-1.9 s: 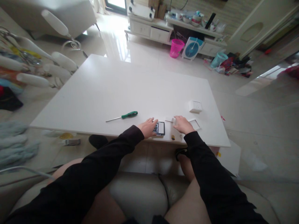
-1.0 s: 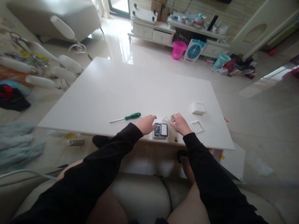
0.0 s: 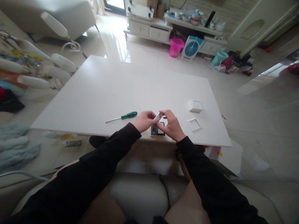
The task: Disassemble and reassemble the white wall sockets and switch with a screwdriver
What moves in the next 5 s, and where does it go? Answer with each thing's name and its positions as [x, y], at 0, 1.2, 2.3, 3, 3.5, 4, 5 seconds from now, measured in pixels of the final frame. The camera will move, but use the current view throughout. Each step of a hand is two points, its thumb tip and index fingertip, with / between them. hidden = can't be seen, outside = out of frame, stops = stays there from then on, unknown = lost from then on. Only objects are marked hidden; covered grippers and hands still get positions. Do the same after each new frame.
white switch rocker plate: [159, 116] [155, 127] stops
left hand: [159, 121]/[157, 120] [152, 124]/[152, 122] [149, 133]/[153, 128] [149, 133]/[153, 128] [150, 133]/[154, 127] [149, 133]/[155, 130] [150, 135]/[154, 130]
right hand: [157, 123]/[157, 113] [156, 133]/[154, 124] [156, 133]/[156, 126] stops

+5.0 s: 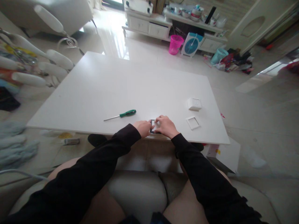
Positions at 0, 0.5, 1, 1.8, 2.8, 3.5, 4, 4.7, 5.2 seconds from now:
white square switch frame: [193, 123] [193, 123] [193, 123] [179, 121] [163, 107] [168, 109] [165, 107] [161, 105] [159, 118]
left hand: [149, 133]/[153, 129] [148, 133]/[154, 129] [149, 130]/[153, 127] [147, 125]/[148, 121] [163, 116]/[159, 115] [154, 104]/[152, 102] [158, 107]/[155, 103] [159, 113]/[161, 112] [159, 120]/[159, 115]
right hand: [154, 132]/[155, 124] [154, 131]/[155, 122] [165, 120]/[167, 114] [180, 125]/[183, 117] [156, 120]/[163, 105] [170, 117]/[160, 103] [179, 113]/[157, 108] [162, 112]/[165, 104] [161, 127]/[161, 108]

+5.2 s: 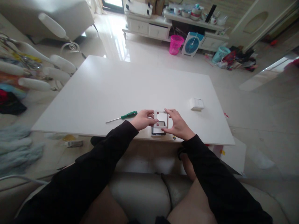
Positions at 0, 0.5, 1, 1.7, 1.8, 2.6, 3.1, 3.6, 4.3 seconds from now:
white square switch frame: [161, 119] [158, 126] stops
left hand: [160, 121]/[160, 116] [155, 137]/[158, 121] [154, 135]/[157, 124] [154, 137]/[156, 125] [154, 137]/[156, 125] [154, 137]/[155, 126] stops
right hand: [163, 128]/[162, 110] [161, 135]/[158, 122] [162, 136]/[159, 121] [162, 136]/[159, 124] [161, 136]/[159, 124] [161, 137]/[159, 123] [160, 137]/[160, 125] [159, 139]/[160, 125] [159, 138]/[160, 127]

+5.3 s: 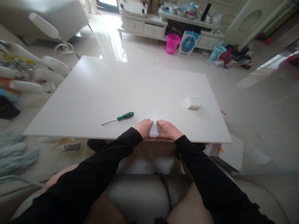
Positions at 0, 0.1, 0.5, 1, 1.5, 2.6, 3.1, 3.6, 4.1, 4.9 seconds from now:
white wall switch box: [155, 129] [155, 129] [155, 129] [155, 130] [155, 129] [152, 128] [153, 129] [153, 128] [154, 126] [196, 117]
white square switch frame: [155, 129] [155, 129] [155, 129] [155, 129] [155, 128] [153, 128] [153, 129] [153, 128] [154, 126] [196, 116]
left hand: [150, 139]/[151, 127] [150, 139]/[151, 127] [150, 139]/[151, 127] [150, 139]/[151, 127] [150, 140]/[152, 125] [143, 134]/[147, 121] [146, 137]/[151, 125] [146, 137]/[151, 123] [140, 127]/[142, 116] [148, 134]/[151, 127]
right hand: [156, 138]/[157, 127] [157, 138]/[157, 127] [157, 138]/[157, 127] [157, 138]/[157, 127] [156, 138]/[156, 126] [157, 135]/[154, 120] [155, 138]/[155, 127] [156, 135]/[154, 121] [152, 133]/[144, 128] [195, 121]/[190, 117]

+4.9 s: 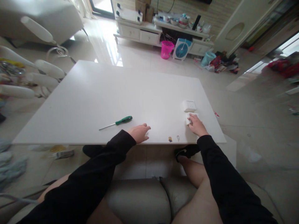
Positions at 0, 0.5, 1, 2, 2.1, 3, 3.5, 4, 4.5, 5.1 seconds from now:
left hand: [147, 137]/[150, 130] [165, 123]/[163, 110] unknown
right hand: [191, 123]/[186, 119] [152, 129]/[154, 112] [163, 120]/[156, 109] [197, 122]/[171, 108] [198, 123]/[171, 109] [193, 121]/[167, 107] [195, 124]/[164, 111] [193, 124]/[166, 110] [156, 140]/[155, 111] [161, 135]/[158, 109]

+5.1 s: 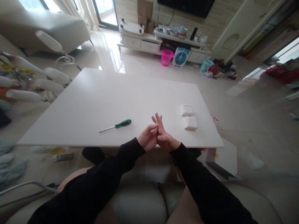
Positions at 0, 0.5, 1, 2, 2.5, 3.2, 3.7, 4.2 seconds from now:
white wall socket box: [186, 110] [186, 110] [178, 109] [167, 107] [148, 124] [147, 122] [143, 122] [146, 129]
white square socket frame: hidden hidden hidden [170, 107] [152, 123] [151, 121] [160, 117] [167, 121]
left hand: [159, 124]/[165, 117] [162, 124]/[169, 118] [145, 137]/[152, 138] [149, 132]/[151, 118] [150, 133]/[152, 117] [151, 131]/[150, 116] [145, 132]/[144, 116] [147, 138]/[145, 123]
right hand: [155, 136]/[155, 112] [162, 119]/[163, 108] unknown

